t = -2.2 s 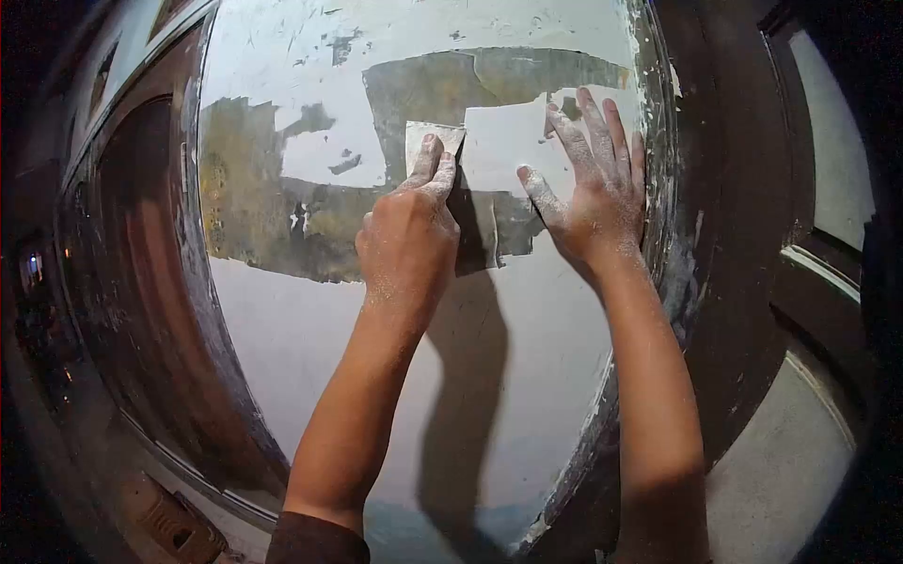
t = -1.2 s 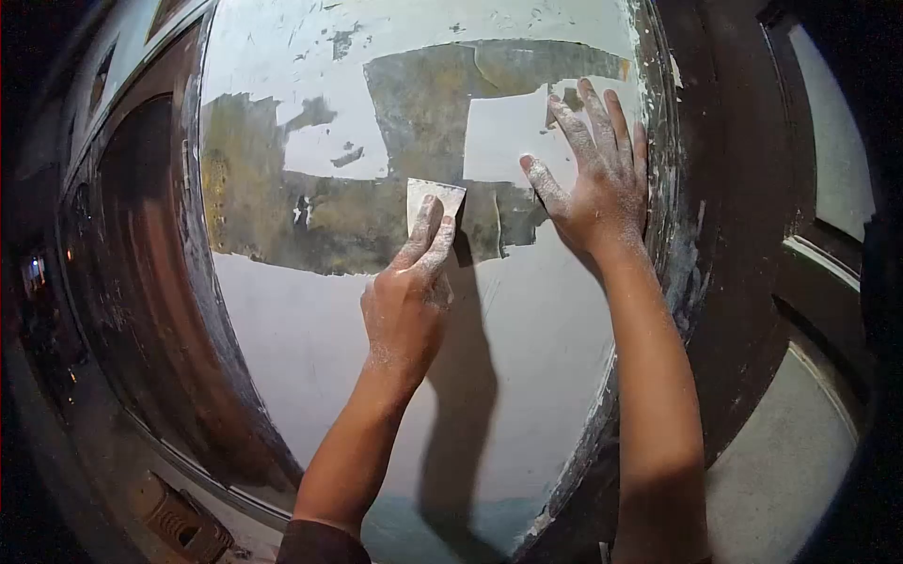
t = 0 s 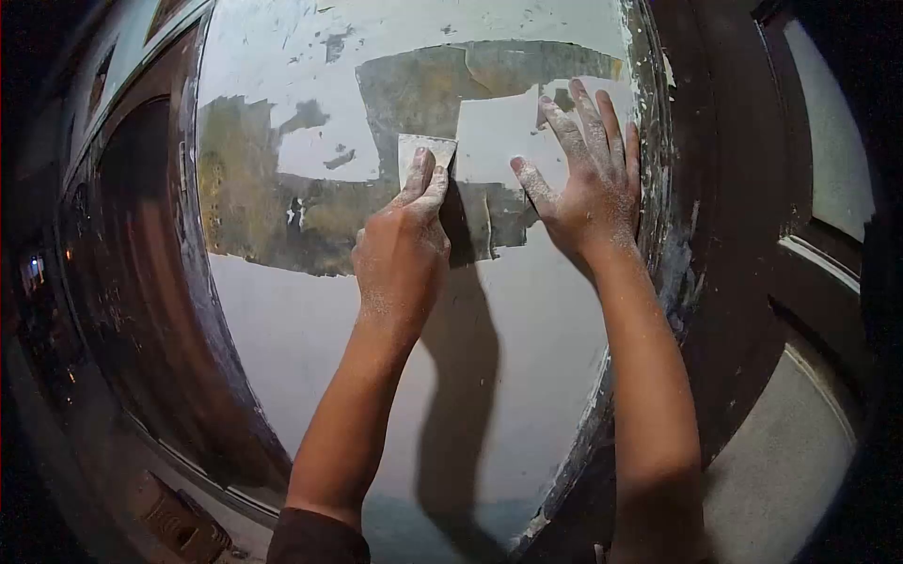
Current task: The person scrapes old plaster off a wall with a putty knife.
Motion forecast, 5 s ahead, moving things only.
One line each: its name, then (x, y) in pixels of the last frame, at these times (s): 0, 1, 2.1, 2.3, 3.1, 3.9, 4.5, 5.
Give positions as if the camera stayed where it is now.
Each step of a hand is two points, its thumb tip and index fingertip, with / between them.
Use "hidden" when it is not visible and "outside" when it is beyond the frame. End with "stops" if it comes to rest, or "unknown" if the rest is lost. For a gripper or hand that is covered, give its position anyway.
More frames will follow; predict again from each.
putty knife with yellow handle: (423, 176) (432, 130) (426, 212) (425, 203) (426, 177) (433, 140) (417, 190) (496, 228)
left hand: (420, 211)/(441, 165) (425, 155)/(447, 129) (430, 252)/(444, 202) (428, 242)/(443, 195) (424, 215)/(444, 174) (429, 169)/(451, 144) (424, 185)/(406, 151) (464, 183)/(466, 170)

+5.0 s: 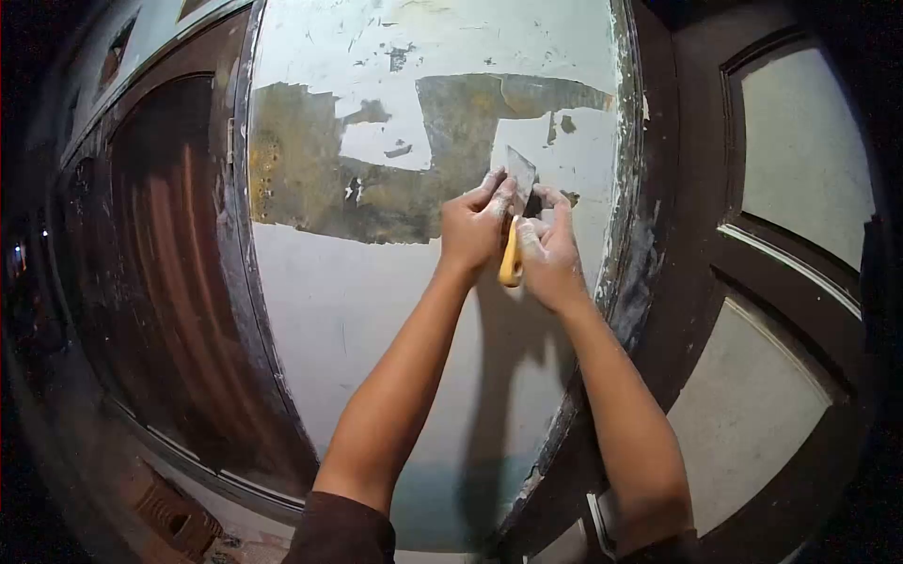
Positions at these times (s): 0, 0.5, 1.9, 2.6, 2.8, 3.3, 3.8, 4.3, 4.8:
putty knife with yellow handle: (518, 211) (543, 205) (531, 188) (532, 203) (533, 165) (526, 188) (552, 219) (577, 199) (582, 178)
left hand: (500, 179)/(496, 170) (420, 181)/(412, 137) (419, 183)/(411, 145) (418, 183)/(411, 145) (417, 182)/(412, 145) (418, 185)/(411, 146) (418, 184)/(411, 143) (454, 176)/(452, 126) (448, 178)/(447, 128)
right hand: (519, 223)/(533, 192) (534, 223)/(536, 221) (524, 228)/(537, 180) (525, 225)/(536, 190) (530, 197)/(536, 164) (520, 213)/(529, 178) (543, 242)/(555, 206) (565, 228)/(572, 210) (569, 215)/(582, 177)

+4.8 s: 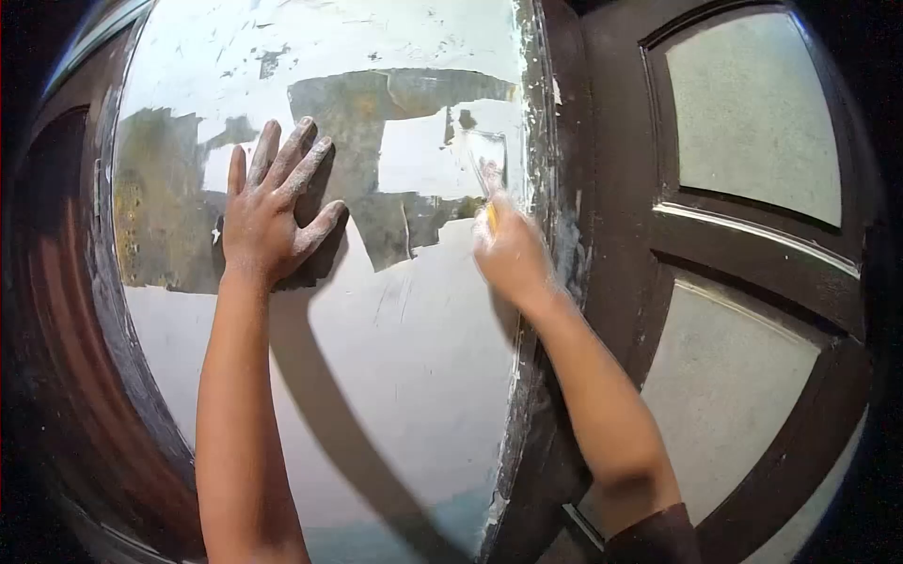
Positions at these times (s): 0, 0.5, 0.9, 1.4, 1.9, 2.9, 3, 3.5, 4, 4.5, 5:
putty knife with yellow handle: (490, 178) (491, 171) (492, 172) (490, 187) (461, 222) (439, 197) (433, 226) (426, 212) (416, 186) (412, 209) (414, 222)
right hand: (480, 223)/(488, 178) (479, 217)/(490, 173) (476, 219)/(490, 171) (474, 232)/(487, 191) (449, 258)/(458, 213) (428, 240)/(438, 191) (425, 260)/(434, 206) (419, 251)/(429, 198) (409, 235)/(421, 181) (405, 252)/(414, 196) (404, 257)/(414, 205)

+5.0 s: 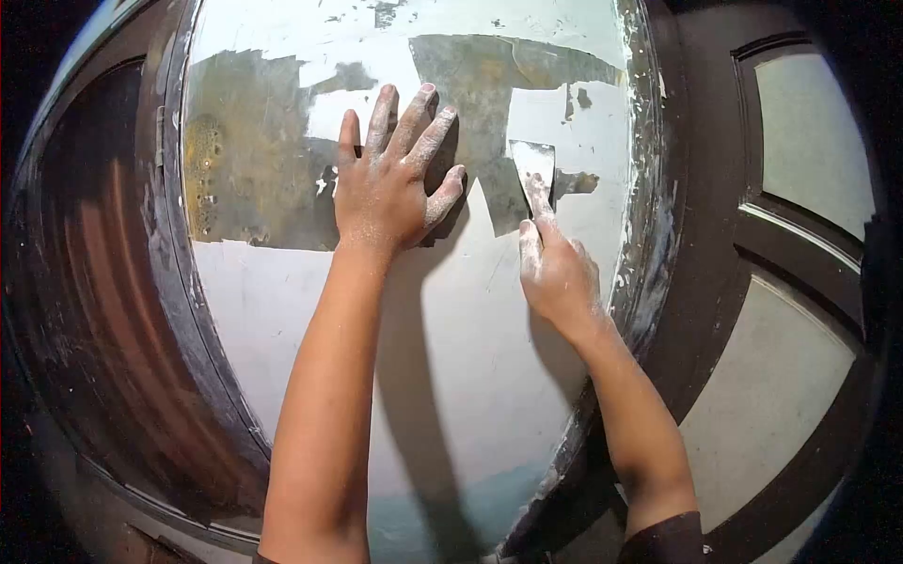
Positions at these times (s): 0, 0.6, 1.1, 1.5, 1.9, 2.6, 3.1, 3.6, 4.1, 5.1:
putty knife with yellow handle: (536, 192) (551, 145) (544, 182) (550, 176) (555, 189) (550, 176) (544, 193) (543, 187) (550, 155) (546, 182)
right hand: (526, 225)/(535, 175) (538, 188)/(551, 141) (533, 211)/(547, 171) (543, 213)/(555, 166) (546, 221)/(558, 177) (540, 218)/(548, 188) (535, 230)/(545, 190) (536, 224)/(543, 200) (545, 195)/(551, 162) (539, 217)/(551, 174)

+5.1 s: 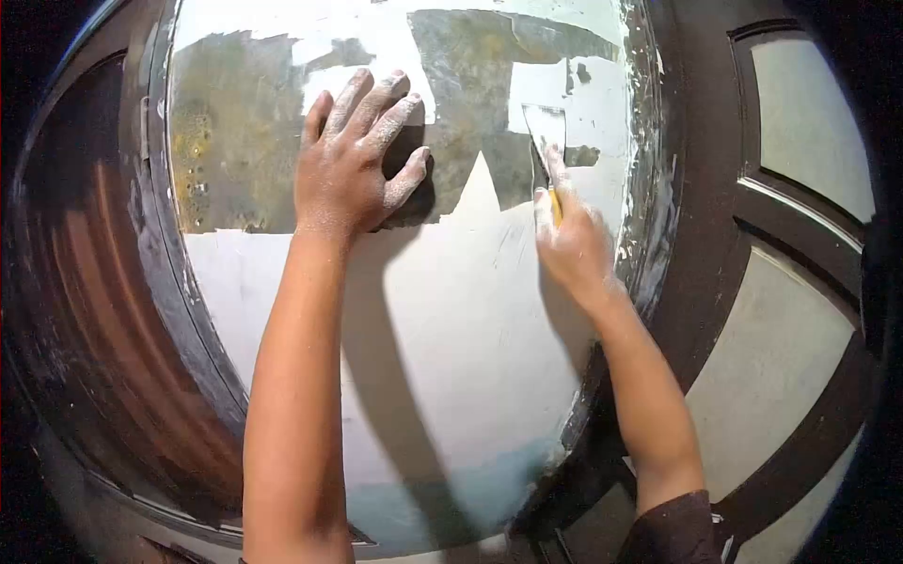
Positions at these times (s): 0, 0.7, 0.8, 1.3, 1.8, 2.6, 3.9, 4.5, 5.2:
putty knife with yellow handle: (549, 155) (551, 127) (547, 159) (549, 139) (545, 109) (553, 112) (541, 174) (548, 119) (543, 158)
left hand: (416, 149)/(409, 103) (414, 152)/(411, 100) (417, 157)/(413, 99) (424, 166)/(414, 99) (425, 169)/(413, 102) (452, 153)/(446, 84) (445, 153)/(437, 91) stops
right hand: (543, 191)/(552, 147) (546, 172)/(551, 123) (542, 199)/(548, 149) (550, 186)/(552, 150) (543, 165)/(549, 121) (549, 155)/(546, 148) (532, 210)/(532, 178) (544, 168)/(548, 128) (536, 204)/(542, 156)

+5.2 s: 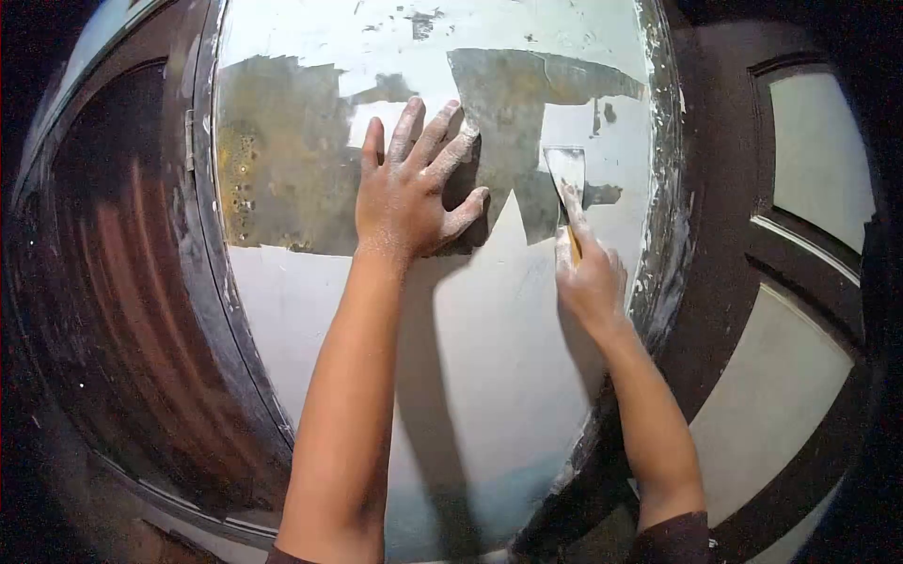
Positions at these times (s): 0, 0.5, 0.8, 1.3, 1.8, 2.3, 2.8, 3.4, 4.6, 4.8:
putty knife with yellow handle: (569, 196) (573, 173) (570, 185) (579, 157) (584, 175) (581, 203) (584, 196) (615, 183) (627, 165) (631, 153)
right hand: (560, 239)/(568, 194) (560, 220)/(567, 184) (557, 230)/(565, 197) (571, 202)/(577, 166) (579, 214)/(582, 177) (570, 231)/(577, 193) (578, 225)/(582, 188) (607, 219)/(611, 198) (619, 188)/(624, 163) (623, 175)/(627, 151)

